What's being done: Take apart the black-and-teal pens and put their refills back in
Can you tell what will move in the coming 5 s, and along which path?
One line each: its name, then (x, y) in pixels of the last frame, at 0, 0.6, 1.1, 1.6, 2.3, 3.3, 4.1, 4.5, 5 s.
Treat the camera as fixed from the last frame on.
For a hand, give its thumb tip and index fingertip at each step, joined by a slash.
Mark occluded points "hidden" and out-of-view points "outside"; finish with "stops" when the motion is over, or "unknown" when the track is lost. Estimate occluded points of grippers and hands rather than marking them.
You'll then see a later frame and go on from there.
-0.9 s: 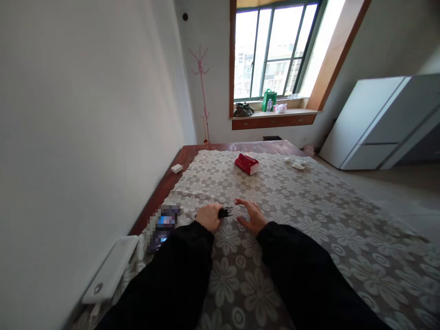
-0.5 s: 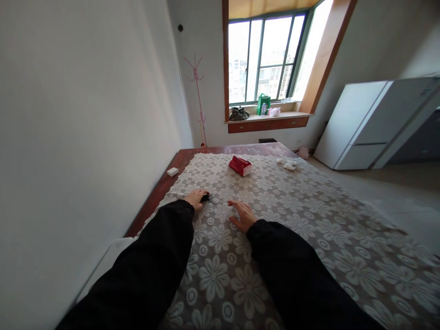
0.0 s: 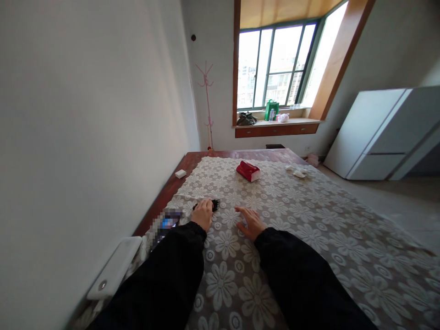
black-and-teal pen barrel: hidden hidden (233, 215) (232, 228) (231, 232) (234, 228) (236, 227) (237, 228) (244, 225)
black pen grip section: hidden hidden (225, 212) (227, 230) hidden (226, 231) (227, 229) (229, 228) (226, 226)
left hand: (211, 213)/(214, 207) (210, 217)/(216, 210) (230, 215)/(229, 213) (229, 232)/(230, 232) (227, 232)/(224, 241) (229, 231)/(228, 232) (230, 235)/(231, 227) (227, 229)/(229, 228) (225, 228)/(230, 226)
right hand: (240, 225)/(234, 210) (241, 223)/(234, 213) (238, 218)/(235, 216) (236, 231)/(237, 235) (235, 235)/(238, 239) (234, 232)/(232, 230) (235, 229)/(234, 229) (238, 230)/(235, 230) (243, 228)/(234, 226)

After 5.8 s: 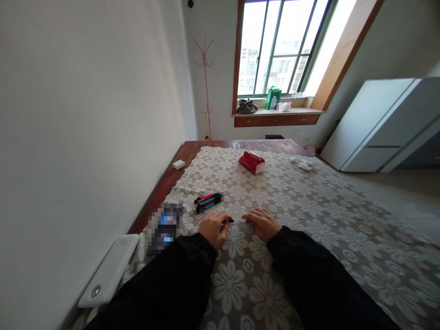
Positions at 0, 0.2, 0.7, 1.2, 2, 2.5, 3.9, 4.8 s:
black-and-teal pen barrel: (267, 218) (271, 217) (271, 217) (271, 217) (271, 217) (271, 217) (258, 219) (253, 220)
thin white pen refill: hidden hidden (238, 223) (238, 221) (239, 228) (239, 229) (244, 231) (244, 231)
left hand: (228, 223)/(232, 221) (232, 227)/(236, 224) (227, 225)/(231, 222) (224, 223)/(228, 219) (231, 230)/(232, 227) (229, 232)/(232, 230) (231, 228)/(234, 229) (222, 229)/(231, 227)
right hand: (251, 219)/(243, 220) (243, 226)/(239, 221) (244, 222)/(239, 224) (248, 220)/(242, 222) (243, 227)/(240, 229) (242, 228)/(240, 230) (258, 220)/(252, 217) (253, 218)/(249, 219)

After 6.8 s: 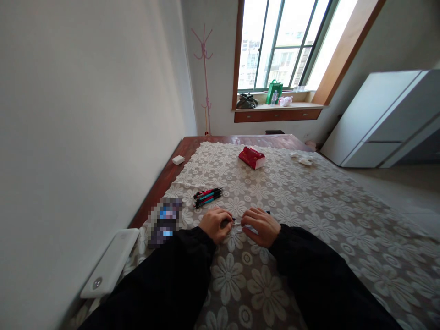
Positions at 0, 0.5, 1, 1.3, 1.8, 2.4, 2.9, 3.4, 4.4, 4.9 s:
black-and-teal pen barrel: (267, 213) (267, 213) (267, 213) (267, 213) (267, 213) (267, 213) (267, 213) (267, 213) (267, 213) (255, 213)
left hand: (231, 224)/(233, 225) (229, 228)/(232, 219) (230, 226)/(232, 221) (230, 226)/(232, 223) (224, 228)/(232, 223) (220, 223)/(230, 219) stops
right hand: (244, 228)/(243, 228) (241, 230)/(241, 229) (240, 227)/(239, 221) (243, 226)/(241, 223) (244, 223)/(244, 225) (244, 223)/(244, 224) (243, 224)/(243, 225) (239, 227)/(239, 227) (243, 224)/(243, 226) (258, 213)/(254, 213)

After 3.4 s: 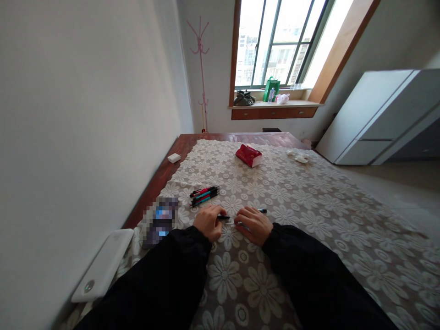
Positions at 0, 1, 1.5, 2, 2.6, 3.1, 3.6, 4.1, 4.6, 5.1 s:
black-and-teal pen barrel: (262, 211) (262, 211) (252, 211) (246, 211) (245, 214) (238, 215) (234, 210) (234, 211) (236, 208) (237, 212)
left hand: (216, 223)/(226, 217) (215, 223)/(225, 218) (216, 223)/(226, 216) (218, 223)/(227, 213) (225, 220)/(230, 215) (229, 218)/(231, 215) (222, 211)/(224, 208) (222, 211)/(224, 207) (223, 212)/(225, 209) (225, 214)/(226, 210)
right hand: (236, 225)/(236, 225) (240, 222)/(240, 224) (255, 211)/(251, 211) (251, 210)/(243, 211) (247, 211)/(244, 211) (242, 216)/(240, 214) (244, 213)/(241, 211) (244, 213)/(242, 214) (250, 207)/(249, 209) (250, 206)/(254, 218)

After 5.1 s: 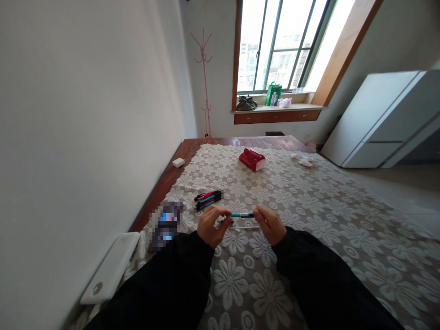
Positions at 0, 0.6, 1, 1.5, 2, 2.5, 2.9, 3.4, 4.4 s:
black-and-teal pen barrel: (242, 215) (241, 214) (240, 214) (242, 214) (242, 213) (240, 215) (241, 215) (239, 216) (217, 210)
left hand: (230, 218)/(231, 214) (229, 217)/(230, 214) (228, 217)/(230, 214) (230, 218)/(230, 215) (230, 218)/(230, 215) (230, 218)/(231, 215) (231, 218)/(231, 215) (231, 218)/(230, 215) (220, 212)/(216, 209)
right hand: (255, 210)/(259, 222) (255, 211)/(254, 217) (254, 213)/(251, 215) (256, 212)/(255, 218) (256, 210)/(256, 219) (252, 214)/(250, 215) (255, 214)/(254, 221) (251, 216)/(249, 218) (245, 224)/(243, 225)

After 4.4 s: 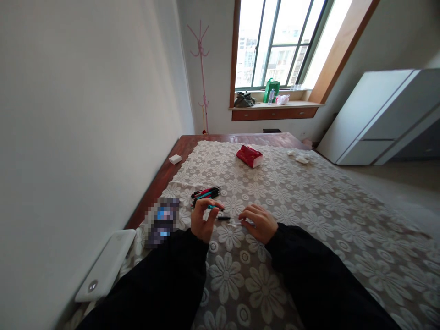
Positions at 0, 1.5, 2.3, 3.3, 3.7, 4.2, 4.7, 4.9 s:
black-and-teal pen barrel: (213, 207) (225, 216) (227, 218) (234, 222) stops
thin white pen refill: (240, 224) (256, 208) (250, 214) (240, 219) (241, 219) hidden hidden hidden
left hand: (216, 208)/(213, 206) (232, 218)/(234, 216) (232, 221)/(236, 218) (234, 225)/(241, 222) (233, 224)/(241, 220) (233, 227)/(239, 226) stops
right hand: (242, 220)/(240, 221) (254, 210)/(255, 208) (247, 218)/(248, 216) (240, 224)/(245, 226) (241, 223)/(246, 226) (238, 228)/(245, 230) (240, 224)/(245, 227) (240, 224)/(244, 227)

